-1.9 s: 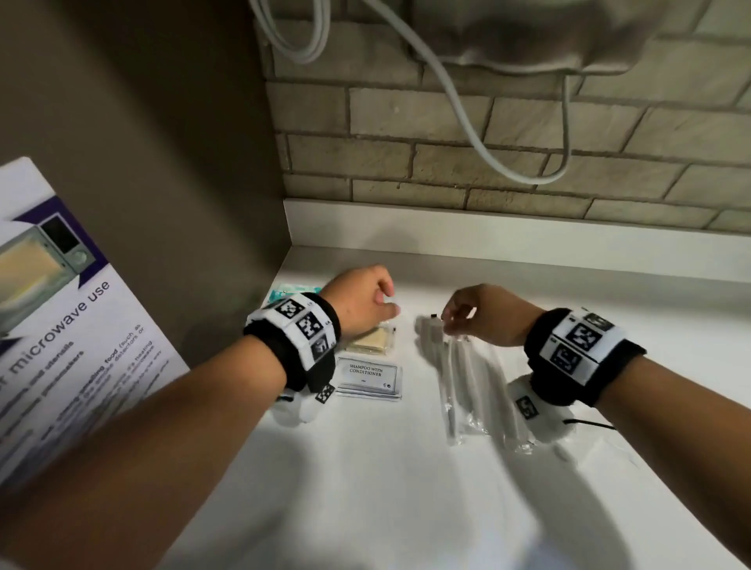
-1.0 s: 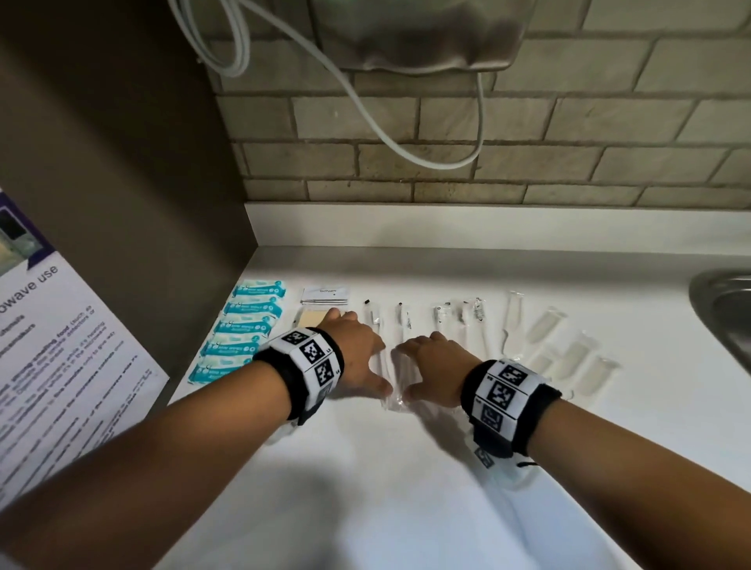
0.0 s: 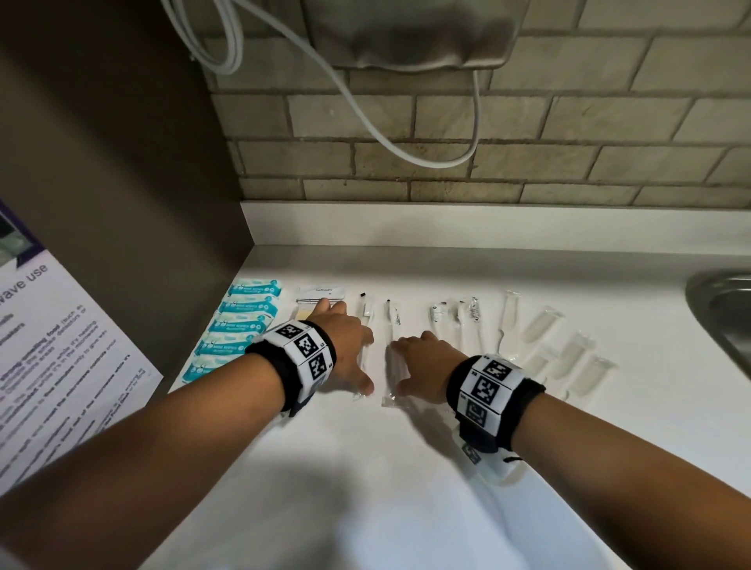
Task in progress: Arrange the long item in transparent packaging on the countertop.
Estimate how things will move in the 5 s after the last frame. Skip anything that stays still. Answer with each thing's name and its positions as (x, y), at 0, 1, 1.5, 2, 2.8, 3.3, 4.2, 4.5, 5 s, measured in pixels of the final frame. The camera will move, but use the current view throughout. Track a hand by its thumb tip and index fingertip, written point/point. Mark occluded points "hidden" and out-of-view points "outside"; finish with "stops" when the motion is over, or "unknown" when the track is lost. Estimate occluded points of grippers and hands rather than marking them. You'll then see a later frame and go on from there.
toothbrush in clear wrapper: (438, 348) (438, 348) (442, 359) (439, 337) (424, 348) stops
toothbrush in clear wrapper: (480, 344) (480, 344) (493, 355) (484, 357) (479, 357) (480, 356) (491, 363) stops
comb in clear wrapper: (534, 365) hidden hidden hidden hidden hidden (552, 392) hidden hidden
left hand: (379, 391)/(368, 347) (446, 336)/(435, 339) (460, 368)/(438, 365) (431, 333)/(452, 330) (436, 355)/(429, 339) (483, 386)/(473, 342) (507, 396)/(493, 363) (479, 375)/(467, 340) (471, 387)/(450, 360)
right hand: (394, 386)/(395, 346) (495, 345)/(494, 346) (494, 371)/(505, 368) (508, 346)/(510, 327) (496, 359)/(480, 345) (486, 389)/(479, 345) (553, 395)/(534, 359) (500, 397)/(485, 365) (493, 400)/(487, 375)

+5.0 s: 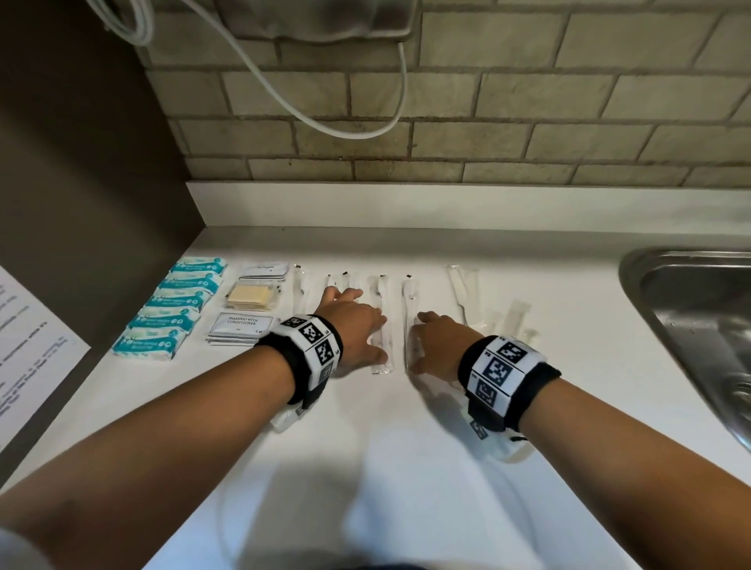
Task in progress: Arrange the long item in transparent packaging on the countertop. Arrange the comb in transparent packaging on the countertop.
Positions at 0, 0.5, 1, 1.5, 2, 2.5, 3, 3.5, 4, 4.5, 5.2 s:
left hand: (393, 355)/(379, 331) (390, 356)/(378, 339) (391, 354)/(383, 328) (361, 349)/(357, 311) (364, 359)/(362, 319) (394, 361)/(391, 318) (400, 365)/(395, 320) (327, 320)/(327, 296) (305, 339)/(307, 309) (301, 344)/(305, 317) (362, 296)/(367, 286)
right hand: (411, 365)/(413, 344) (422, 369)/(421, 356) (418, 366)/(421, 353) (376, 351)/(374, 309) (373, 363)/(378, 321) (404, 360)/(399, 321) (409, 364)/(406, 325) (344, 348)/(341, 315) (316, 353)/(317, 326) (315, 353)/(316, 321) (434, 316)/(438, 309)

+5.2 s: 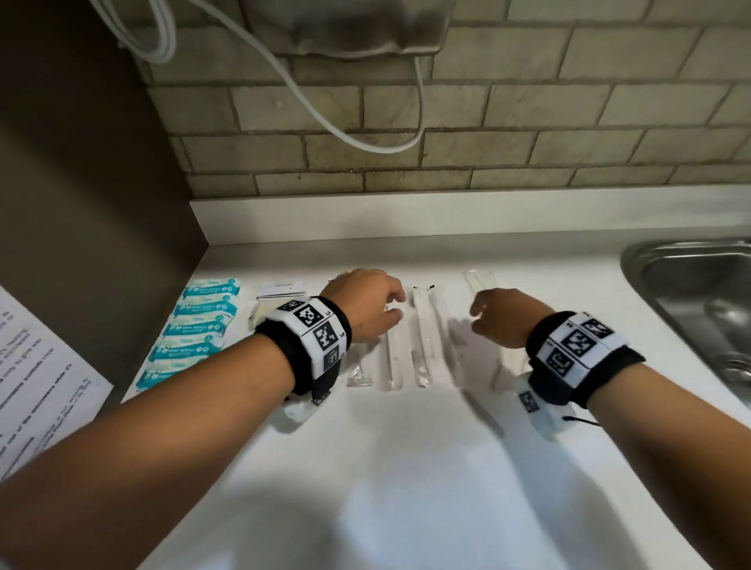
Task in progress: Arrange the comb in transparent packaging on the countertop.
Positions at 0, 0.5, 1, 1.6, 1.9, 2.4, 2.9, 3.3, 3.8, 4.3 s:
comb in clear wrapper: (476, 299) (489, 300) (512, 318) (492, 321) (492, 327) (494, 332) (493, 335) (481, 335) stops
comb in clear wrapper: (492, 300) (502, 304) (529, 315) (506, 314) (518, 326) (509, 327) (510, 331) (502, 331) stops
comb in clear wrapper: (511, 355) (513, 363) (564, 341) (535, 349) (568, 329) stops
left hand: (402, 309)/(403, 299) (519, 293)/(483, 296) (540, 332)/(519, 319) (512, 310)/(506, 301) (508, 338)/(497, 342) (480, 365)/(486, 369) (502, 373)/(484, 372) (496, 371)/(474, 373) stops
right hand: (471, 324)/(471, 316) (508, 371)/(523, 336) (568, 360)/(562, 327) (551, 348)/(539, 335) (528, 361)/(507, 344) (519, 361)/(512, 344) (527, 367)/(520, 359) (525, 376)/(512, 360) stops

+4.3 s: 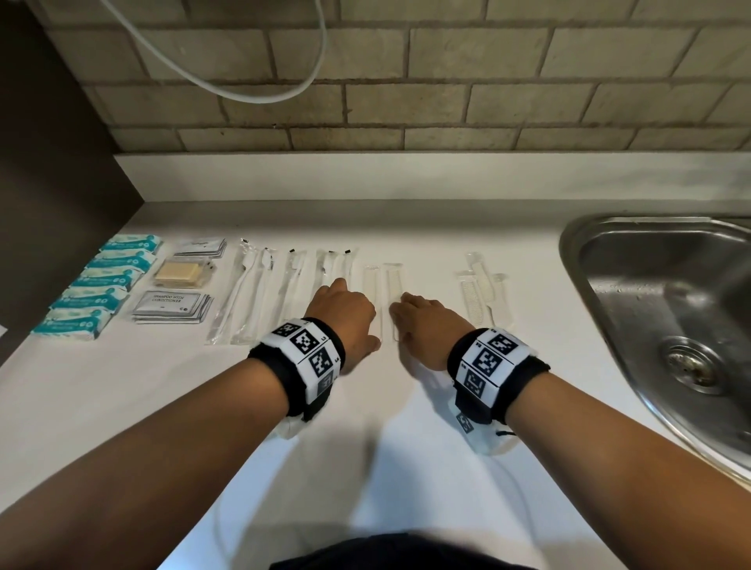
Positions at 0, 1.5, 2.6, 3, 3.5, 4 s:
comb in clear wrapper: (472, 301) (438, 297) stops
comb in clear wrapper: (482, 284) (464, 298) (470, 295) (470, 295) (466, 296) (463, 295)
left hand: (381, 335)/(355, 336) (456, 338)/(433, 318) (485, 334)/(458, 332) (484, 331)/(458, 330) (452, 334)/(431, 326) (452, 333)/(428, 328)
right hand: (413, 340)/(403, 325) (483, 326)/(480, 308) (511, 330)/(496, 315) (511, 327)/(496, 311) (471, 332)/(463, 304) (469, 334)/(462, 307)

